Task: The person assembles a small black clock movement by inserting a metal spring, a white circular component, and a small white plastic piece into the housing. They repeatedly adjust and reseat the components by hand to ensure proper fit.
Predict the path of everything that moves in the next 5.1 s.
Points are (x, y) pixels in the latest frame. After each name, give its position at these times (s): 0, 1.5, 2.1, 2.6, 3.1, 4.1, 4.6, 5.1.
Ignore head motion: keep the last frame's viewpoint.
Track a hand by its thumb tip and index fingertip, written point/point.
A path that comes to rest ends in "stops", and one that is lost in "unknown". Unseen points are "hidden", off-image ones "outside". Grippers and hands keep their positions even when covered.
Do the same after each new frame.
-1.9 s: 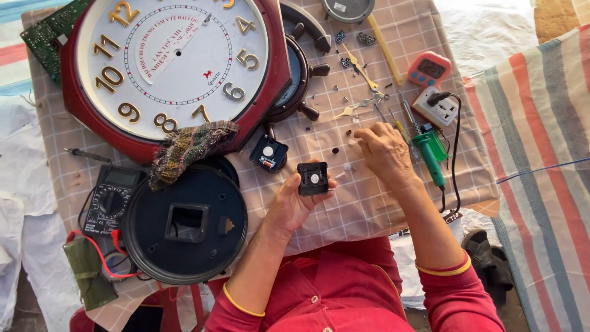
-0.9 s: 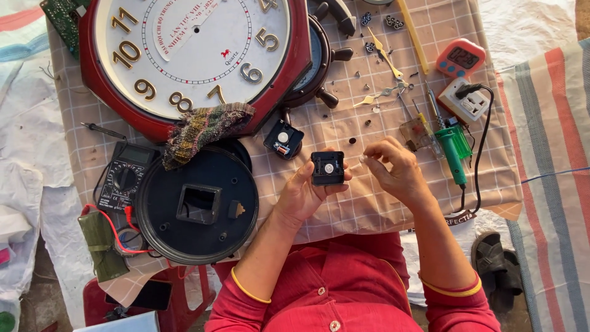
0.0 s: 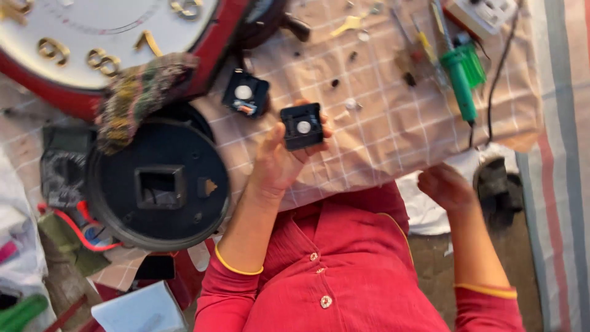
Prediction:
black square clock movement housing: (302, 126) (297, 131) (295, 131) (293, 132) (294, 131) (298, 133) (296, 134) (294, 136)
white plastic gear with shaft: hidden hidden hidden hidden (339, 139) (304, 136) (297, 136) (296, 136)
left hand: (277, 126)/(304, 100) (274, 130)/(300, 103) (272, 130)/(299, 104) (272, 129)/(297, 103) (273, 129)/(300, 103) (282, 135)/(297, 104) (283, 142)/(296, 106) (281, 142)/(293, 105)
right hand: (434, 173)/(429, 173) (352, 112)/(345, 99) (347, 109)/(347, 109) (342, 140)/(335, 138) (344, 139)/(341, 131) (309, 136)/(300, 127) (305, 138)/(298, 129) (301, 139)/(294, 127)

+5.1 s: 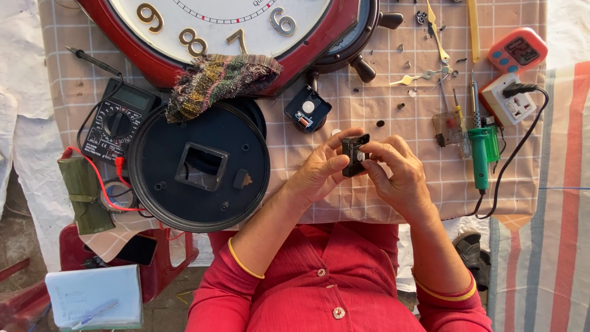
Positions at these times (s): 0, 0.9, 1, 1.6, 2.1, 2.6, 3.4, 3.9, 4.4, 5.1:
black square clock movement housing: (355, 155) (353, 154) (352, 153) (352, 152) (351, 153) (300, 176) (319, 173) (319, 172) (320, 172) (324, 179)
white plastic gear with shaft: (360, 156) (356, 156) (356, 154) (359, 153) (367, 157) hidden hidden (365, 157) (356, 167) (343, 182)
flat white plastic gear: (336, 132) (336, 132) (336, 132) (336, 132) (336, 132) (336, 132) (355, 156) stops
left hand: (346, 157)/(359, 129) (338, 145)/(364, 132) (336, 143)/(363, 132) (334, 141)/(364, 131) (333, 143)/(363, 132) (273, 177)/(309, 144) (298, 169)/(327, 151) (298, 166)/(329, 149) (300, 166)/(331, 151) (311, 182)/(331, 153)
right hand: (364, 159)/(363, 147) (355, 161)/(356, 149) (356, 161)/(358, 147) (370, 160)/(367, 150) (371, 159)/(369, 150) (373, 158)/(374, 147) (358, 161)/(352, 157) (363, 160)/(361, 155) (363, 169)/(359, 159) (340, 187)/(339, 177)

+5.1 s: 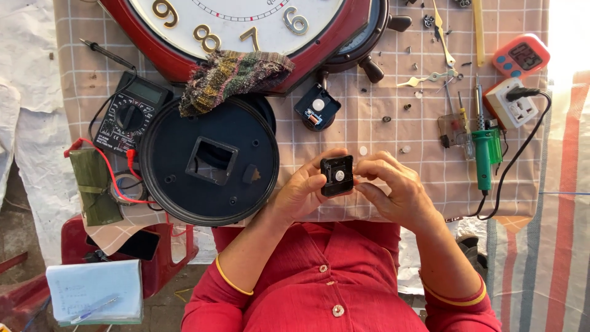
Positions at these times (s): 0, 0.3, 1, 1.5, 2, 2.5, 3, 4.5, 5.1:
white plastic gear with shaft: (357, 178) (341, 177) (340, 178) (338, 179) (337, 179) (336, 179) (336, 180) (333, 179) (338, 169)
left hand: (325, 177)/(344, 150) (322, 179)/(342, 149) (321, 180)/(340, 149) (322, 182)/(340, 150) (322, 181)/(340, 149) (321, 181)/(340, 148) (320, 180)/(339, 149) (317, 170)/(343, 154) (318, 159)/(348, 147)
right hand: (354, 182)/(353, 172) (343, 183)/(341, 173) (340, 183)/(338, 172) (337, 182)/(336, 171) (337, 184)/(336, 172) (335, 184)/(335, 172) (335, 184)/(334, 173) (338, 182)/(335, 170) (395, 163)/(390, 156)

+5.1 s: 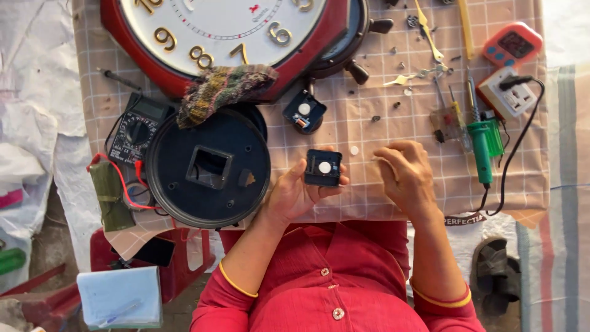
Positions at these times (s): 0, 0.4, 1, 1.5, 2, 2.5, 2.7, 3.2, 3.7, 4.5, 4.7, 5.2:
black square clock movement housing: (323, 168) (325, 169) (323, 170) (322, 171) (325, 169) (332, 173) (335, 172) (334, 176) (337, 177) (338, 180) (336, 179) (339, 174)
white plastic gear with shaft: (324, 168) (326, 169) hidden hidden (325, 169) (331, 173) (333, 172) (332, 177) hidden hidden hidden (338, 174)
flat white plastic gear: (354, 150) (345, 156) (328, 165) (313, 174) (318, 170) (322, 175) (322, 174) hidden hidden hidden hidden hidden
left hand: (303, 160)/(333, 147) (304, 161)/(332, 147) (303, 164)/(324, 151) (303, 163)/(323, 149) (309, 167)/(331, 144) (322, 172)/(336, 149) (324, 176)/(337, 149) (332, 178)/(340, 152) (337, 174)/(343, 158) (342, 178)/(344, 162) (341, 176)/(343, 163) (340, 173)/(343, 157)
right hand: (381, 159)/(375, 153) (356, 155)/(356, 145) (311, 181)/(307, 169) (310, 177)/(309, 165) (366, 169)/(359, 164) (379, 166)/(372, 169) (385, 165)/(376, 169) (384, 168)/(376, 172) (382, 170)/(373, 172) (381, 171)/(372, 173) (383, 172)/(372, 174) (392, 173)/(383, 173)

